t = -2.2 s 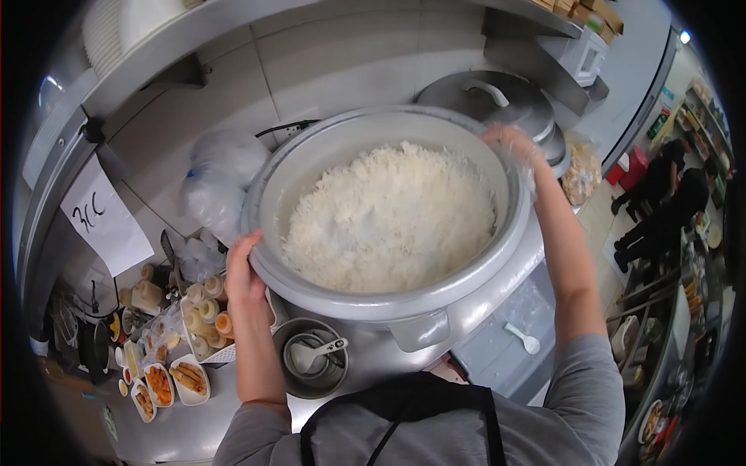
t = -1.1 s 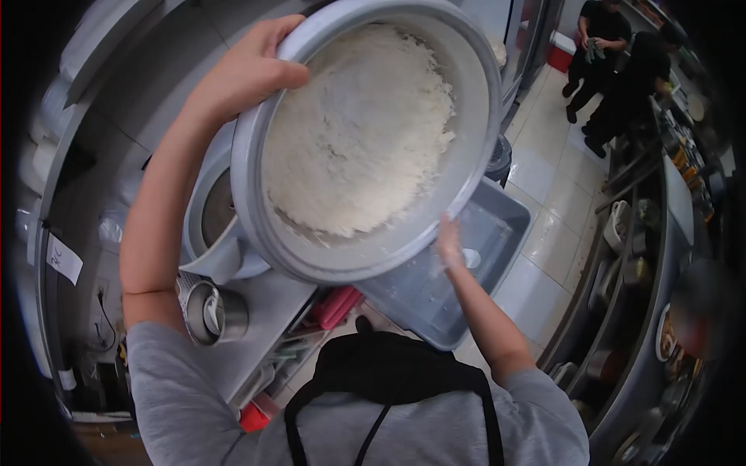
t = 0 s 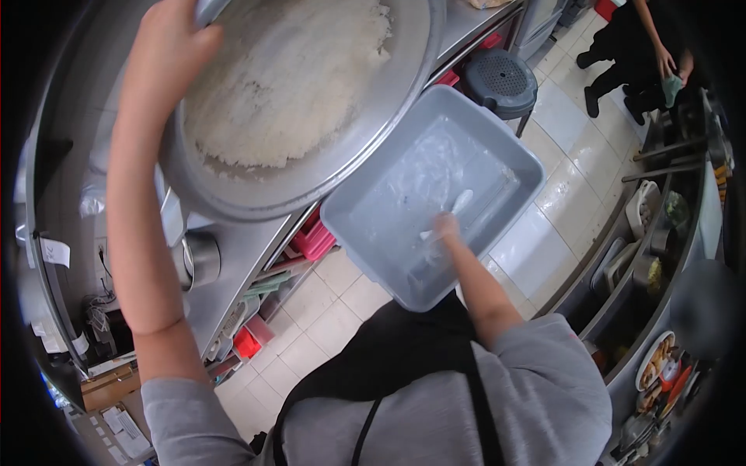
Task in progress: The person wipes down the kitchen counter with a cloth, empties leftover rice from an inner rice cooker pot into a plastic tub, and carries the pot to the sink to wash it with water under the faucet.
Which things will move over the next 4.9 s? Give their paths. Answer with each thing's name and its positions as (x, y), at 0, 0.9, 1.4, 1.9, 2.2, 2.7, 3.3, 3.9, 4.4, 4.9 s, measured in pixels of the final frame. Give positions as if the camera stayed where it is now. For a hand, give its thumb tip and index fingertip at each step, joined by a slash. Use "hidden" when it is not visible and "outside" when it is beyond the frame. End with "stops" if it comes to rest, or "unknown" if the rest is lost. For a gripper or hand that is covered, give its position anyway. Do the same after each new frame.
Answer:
large metal inner rice cooker pot: (297, 87) (327, 33) (306, 37) (305, 27) (311, 25) (292, 42) (285, 46) (282, 49) (276, 62) (274, 76)
white plastic rice paddle: (455, 210) (443, 91) outside (418, 40) (434, 53) (374, 80) (301, 125) hidden hidden (399, 67)
left hand: (204, 22)/outside (214, 19)/outside (209, 22)/(201, 11) (218, 9)/(206, 1) (216, 12)/(202, 3) (192, 45)/(179, 34) (182, 54)/(168, 45) (184, 52)/(169, 46) (184, 85)/(163, 87) (176, 113)/(156, 116)
right hand: (432, 216)/(440, 207) (477, 108)/(466, 85) outside (361, 46)/(358, 45) (380, 59)/(376, 58) outside (319, 118)/(312, 111) (303, 96)/(296, 93) (374, 57)/(366, 54) (358, 105)/(351, 103)

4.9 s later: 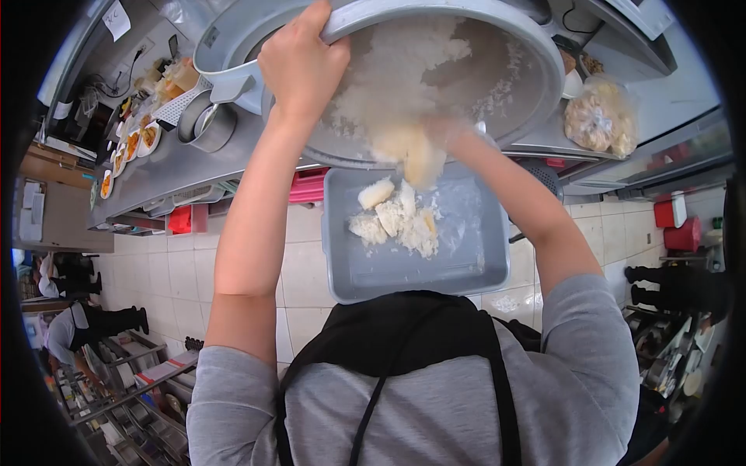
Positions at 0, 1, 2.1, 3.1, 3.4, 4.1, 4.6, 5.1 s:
large metal inner rice cooker pot: (417, 82) (408, 68) (430, 75) (415, 79) (387, 92) (400, 81) (418, 76) (377, 90)
white plastic rice paddle: (478, 128) hidden (529, 133) hidden hidden (469, 112) (453, 186) (410, 207)
left hand: (339, 35)/(326, 22) (319, 37)/(306, 34) (333, 43)/(321, 27) (339, 37)/(333, 23) (335, 42)/(332, 30) (338, 35)/(337, 22) (343, 33)/(338, 21) (328, 41)/(321, 28)
right hand: (429, 129)/(425, 123) (374, 101)/(367, 94) (487, 118)/(484, 107) (475, 74)/(477, 60) (471, 118)/(469, 103) (476, 138)/(476, 135) (468, 203)/(469, 189) (413, 222)/(416, 187)

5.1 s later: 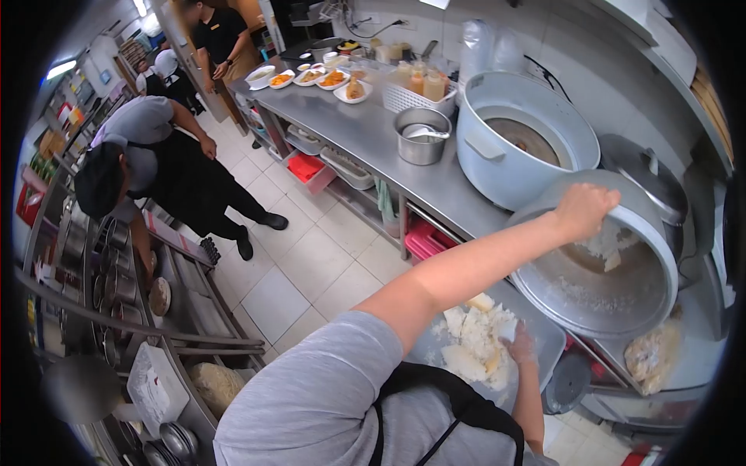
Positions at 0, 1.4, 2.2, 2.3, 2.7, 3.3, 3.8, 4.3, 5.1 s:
large metal inner rice cooker pot: (597, 262) (611, 289) (616, 299) (619, 316) (624, 369) (603, 456) outside hidden hidden
white plastic rice paddle: (508, 330) (545, 354) hidden hidden hidden hidden hidden hidden hidden
left hand: (597, 212)/(603, 204) (625, 226)/(611, 231) (601, 245)/(612, 231) (612, 266)/(621, 256) (650, 296)/(657, 280) (633, 425)/(639, 420) (637, 450)/(640, 447) unknown
right hand: (502, 341)/(522, 319) (587, 300)/(596, 298) (509, 321)/(520, 315) (519, 320)/(525, 314) (545, 437)/(547, 424) outside outside unknown

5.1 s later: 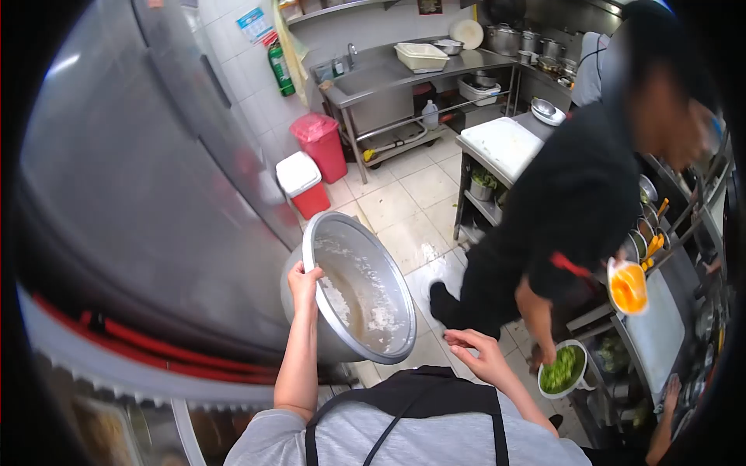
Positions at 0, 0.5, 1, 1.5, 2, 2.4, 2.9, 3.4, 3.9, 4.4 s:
large metal inner rice cooker pot: (352, 289) (343, 150) (348, 83) (366, 59) (378, 55) (386, 46) (395, 46) (393, 53) (392, 57) (392, 60)
stack of white plastic baskets: (421, 56) (421, 56) (421, 56) (421, 56) (421, 56) (423, 57) (446, 61) (445, 52) stops
left hand: (321, 272)/(318, 265) (303, 140)/(301, 134) (313, 75)/(312, 72) (339, 53)/(336, 52) (355, 53)/(353, 52) (373, 42)/(369, 42) (379, 41)/(375, 42) (376, 50)/(374, 51) (373, 58)/(371, 60) (357, 51)/(352, 54)
right hand: (455, 348)/(450, 333) (436, 158)/(436, 151) (445, 91)/(447, 88) (433, 64)/(434, 63) (441, 54)/(446, 53) (439, 54)/(442, 54) (460, 53)/(463, 52) (406, 42)/(407, 43) (416, 51)/(416, 51) (411, 47)/(413, 46)

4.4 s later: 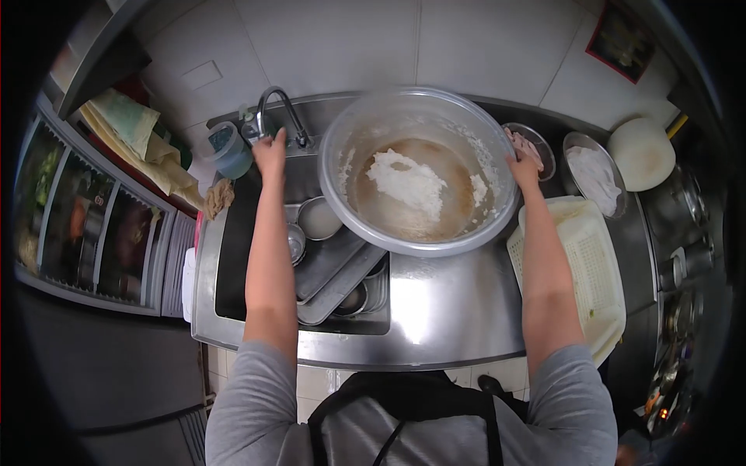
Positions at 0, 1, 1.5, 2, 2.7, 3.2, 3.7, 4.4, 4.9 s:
large metal inner rice cooker pot: (420, 171) (381, 175) (370, 179) (350, 202) (368, 189) (333, 183) (362, 180) (397, 171) (435, 170)
chrome gooseneck faucet: (275, 103) (310, 89) (299, 88) stops
left hand: (285, 135)/(273, 141) (289, 146)/(290, 141) (286, 169)/(289, 167) (261, 210)/(263, 210) (279, 192)/(283, 194) (247, 184)/(253, 185) (275, 180)/(281, 180) (312, 168)/(315, 168) (360, 154)/(360, 155)
right hand: (508, 158)/(516, 151) (476, 173)/(490, 163) (357, 137)/(354, 134) (388, 136)/(391, 133) (337, 122)/(333, 121) (401, 139)/(403, 144) (342, 124)/(339, 126) (459, 118)/(462, 114) (490, 135)/(492, 122)

